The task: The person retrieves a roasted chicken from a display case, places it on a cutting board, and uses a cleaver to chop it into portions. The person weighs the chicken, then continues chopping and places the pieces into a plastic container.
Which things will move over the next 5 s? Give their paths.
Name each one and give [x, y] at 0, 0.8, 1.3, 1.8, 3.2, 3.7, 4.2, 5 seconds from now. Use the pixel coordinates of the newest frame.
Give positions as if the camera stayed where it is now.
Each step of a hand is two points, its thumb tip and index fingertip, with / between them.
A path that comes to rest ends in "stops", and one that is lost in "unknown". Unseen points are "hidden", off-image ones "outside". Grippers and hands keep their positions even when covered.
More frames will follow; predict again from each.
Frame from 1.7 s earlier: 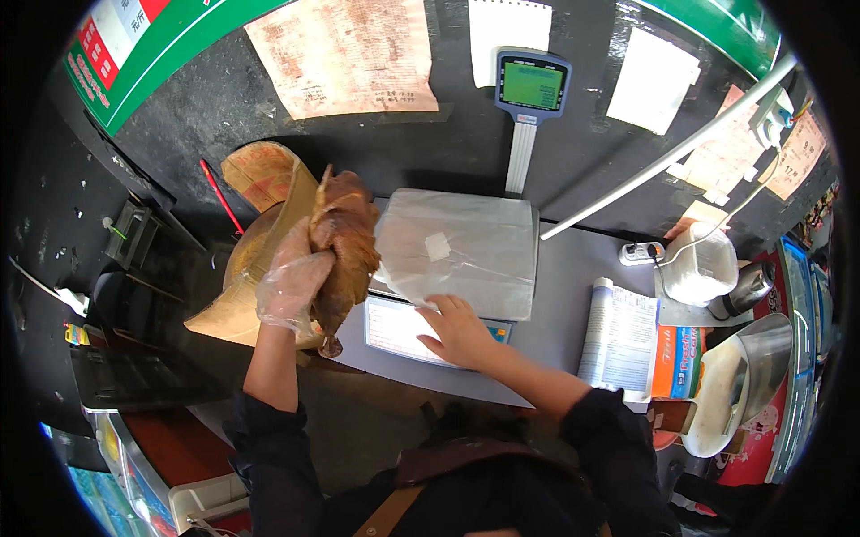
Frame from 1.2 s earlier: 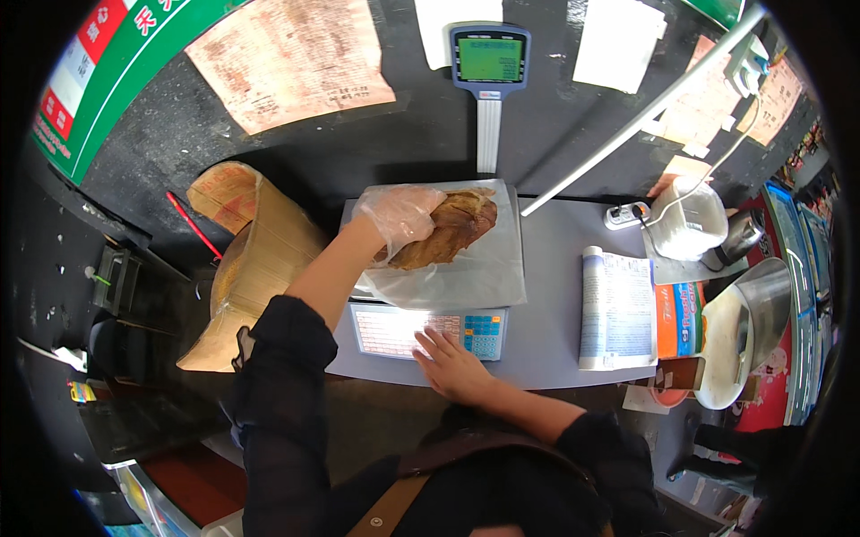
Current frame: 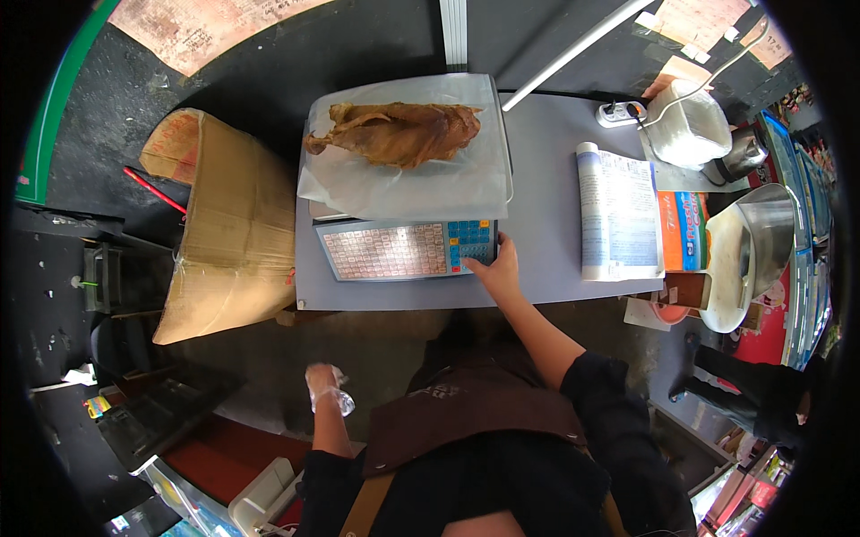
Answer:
small white price label: hidden hidden hidden hidden hidden [623, 254] [604, 259] [601, 257]
left hand: [341, 370]/[338, 372] [360, 373]/[360, 377] [353, 373]/[357, 377] [351, 368]/[354, 370] [342, 369]/[347, 372] [368, 360]/[371, 363] [381, 371]/[386, 375] [385, 374]/[387, 374]
right hand: [466, 259]/[498, 233] [466, 268]/[499, 235] [466, 265]/[500, 233] [464, 261]/[502, 227] [507, 212]/[505, 211] [629, 259]/[629, 260] [612, 263]/[613, 264] [606, 265]/[609, 266]

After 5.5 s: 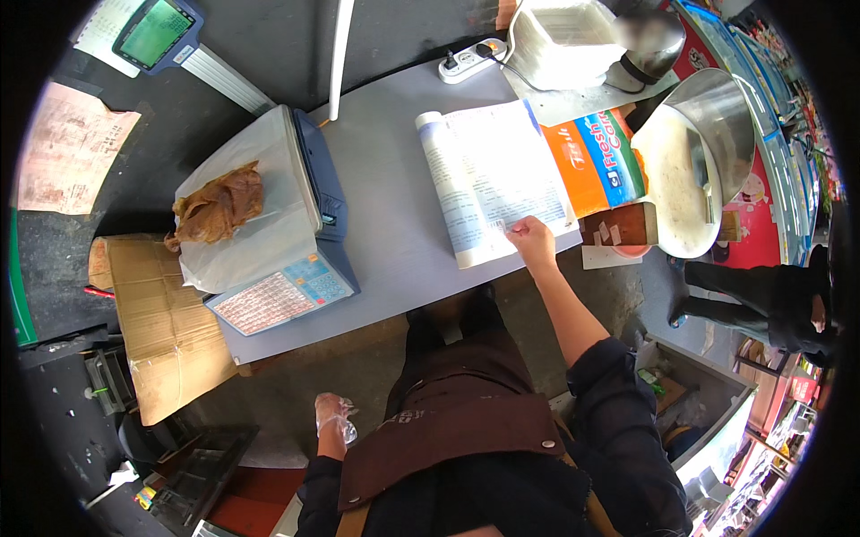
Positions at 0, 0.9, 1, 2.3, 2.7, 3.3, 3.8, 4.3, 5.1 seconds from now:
whole roasted chicken: [219, 205] [219, 205] [219, 205] [241, 197] [163, 194] [252, 300] [616, 174] [696, 169] [684, 178]
left hand: [337, 397]/[341, 397] [341, 417]/[344, 418] [343, 419]/[346, 421] [208, 189]/[222, 166] [131, 215]/[139, 170] [247, 319]/[238, 260] [632, 185]/[599, 121] [691, 163]/[683, 151] [662, 188]/[654, 178]
right hand: [511, 234]/[517, 230] [334, 289]/[363, 245] [335, 289]/[364, 245] [389, 336]/[397, 319] [470, 315]/[483, 285] [474, 305]/[475, 276] [656, 255]/[653, 253] [691, 210]/[697, 199] [675, 98]/[674, 90]

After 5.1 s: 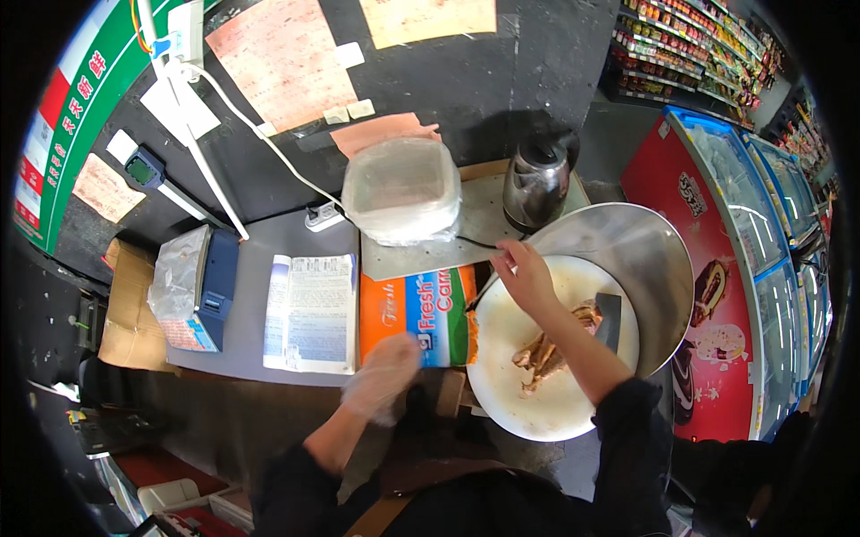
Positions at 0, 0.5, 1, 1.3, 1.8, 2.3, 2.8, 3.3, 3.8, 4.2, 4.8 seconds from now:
whole roasted chicken: [554, 346] [554, 346] [554, 346] [554, 346] [554, 346] [570, 340] [584, 330] [582, 344] [592, 350] [605, 346] [605, 346]
steel cleaver: [607, 322] [607, 322] [607, 322] [607, 322] [607, 322] [602, 334] [605, 364] [597, 356] [595, 354] [592, 352] [567, 380]
clear plastic container: [400, 183] [412, 183] [390, 171] [412, 239] [413, 294] stops
left hand: [419, 362]/[415, 350] [266, 374]/[267, 373] [257, 359]/[258, 357] [263, 348]/[265, 345] [343, 337]/[344, 332] [529, 375]/[522, 376] [542, 344]/[538, 344] [540, 333]/[536, 331] [552, 332]/[549, 331] [519, 327]/[518, 322] [508, 352]/[501, 346]
right hand: [497, 259]/[504, 247] [466, 169]/[476, 166] [437, 146]/[453, 138] [479, 253]/[495, 249] [445, 352]/[466, 351] [591, 382]/[610, 371] [589, 398]/[590, 397] [583, 382]/[583, 390] [584, 378]/[583, 390] [582, 378]/[583, 384] [555, 417]/[563, 424]

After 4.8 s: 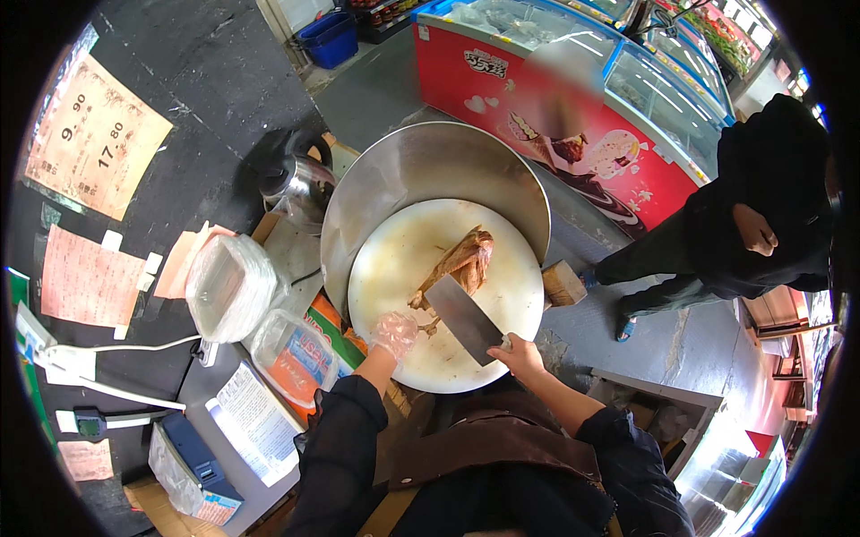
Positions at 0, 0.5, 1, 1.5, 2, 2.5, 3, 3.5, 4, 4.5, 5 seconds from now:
steel cleaver: [465, 320] [461, 319] [456, 332] [541, 302] [462, 259] [505, 292] [528, 316] [514, 296] [515, 295] [514, 286] [511, 264]
chicken neck and head piece: hidden [426, 376] [434, 371] [436, 299] [400, 308] [473, 307] [471, 324] [505, 328] [506, 328] [504, 330] [511, 317]
left hand: [411, 331]/[403, 330] [437, 347]/[429, 358] [445, 356]/[438, 358] [429, 307]/[429, 304] [407, 314]/[402, 316] [484, 312]/[478, 304] [461, 346]/[457, 337] [486, 339]/[480, 337] [492, 338]/[482, 340] [492, 340]/[480, 341] [496, 328]/[488, 336]
right hand: [490, 352]/[507, 349] [487, 344]/[504, 338] [490, 348]/[502, 344] [541, 342]/[545, 346] [485, 292]/[492, 290] [528, 334]/[537, 334] [517, 355]/[521, 349] [531, 341]/[539, 339] [530, 338]/[537, 337] [531, 335]/[536, 333] [526, 312]/[535, 313]

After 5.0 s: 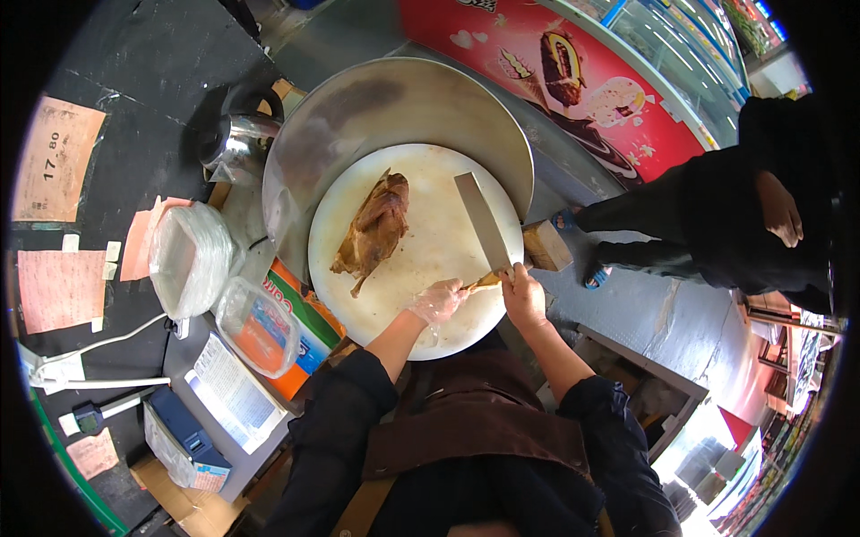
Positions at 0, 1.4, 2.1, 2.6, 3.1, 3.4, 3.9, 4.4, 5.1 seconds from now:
steel cleaver: [484, 224] [493, 198] [486, 285] [487, 285] [502, 272] [500, 273] [499, 249] [460, 215] [449, 223]
chicken neck and head piece: [485, 281] [469, 266] [447, 264] [444, 264] [253, 331] [257, 311] [265, 320] stops
left hand: [468, 291]/[460, 299] [442, 269]/[441, 271] [433, 297]/[432, 285] [439, 292]/[446, 290] [275, 346]/[273, 345] [286, 322]/[275, 311] [413, 212]/[404, 216] [418, 235]/[405, 235] [413, 234]/[408, 232]
right hand: [502, 276]/[512, 278] [501, 246]/[510, 245] [514, 334]/[524, 336] [519, 329]/[526, 327] [518, 314]/[524, 309] [513, 316]/[521, 313] [521, 291]/[527, 293] [491, 254]/[498, 255] [479, 255]/[490, 252]

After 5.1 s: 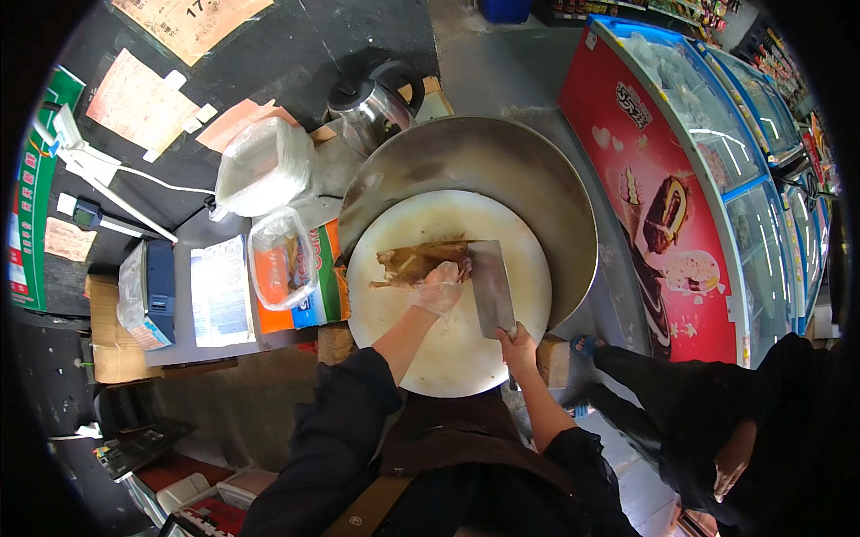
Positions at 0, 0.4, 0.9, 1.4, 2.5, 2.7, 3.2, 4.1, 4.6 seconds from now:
whole roasted chicken: [422, 260] [422, 264] [422, 264] [424, 270] [435, 270] [451, 235] stops
steel cleaver: [492, 290] [484, 293] [469, 273] [471, 272] [441, 305] [443, 261] [421, 288] [490, 319] [519, 324]
chicken wing piece: hidden hidden hidden hidden [406, 343] [424, 290] [424, 290] [440, 284] [449, 289]
left hand: [458, 280]/[454, 275] [456, 288]/[451, 287] [459, 284]/[445, 281] [384, 245]/[383, 246] [390, 332]/[394, 337] [420, 304]/[426, 310] [414, 301]/[405, 296] [437, 300]/[431, 291] [440, 294]/[435, 290]
right hand: [497, 331]/[507, 335] [490, 336]/[498, 341] [478, 312]/[488, 313] [475, 319]/[486, 322] [489, 324]/[493, 321] [475, 299]/[482, 296] [458, 316]/[467, 313] [507, 360]/[519, 363] [516, 367]/[521, 369]

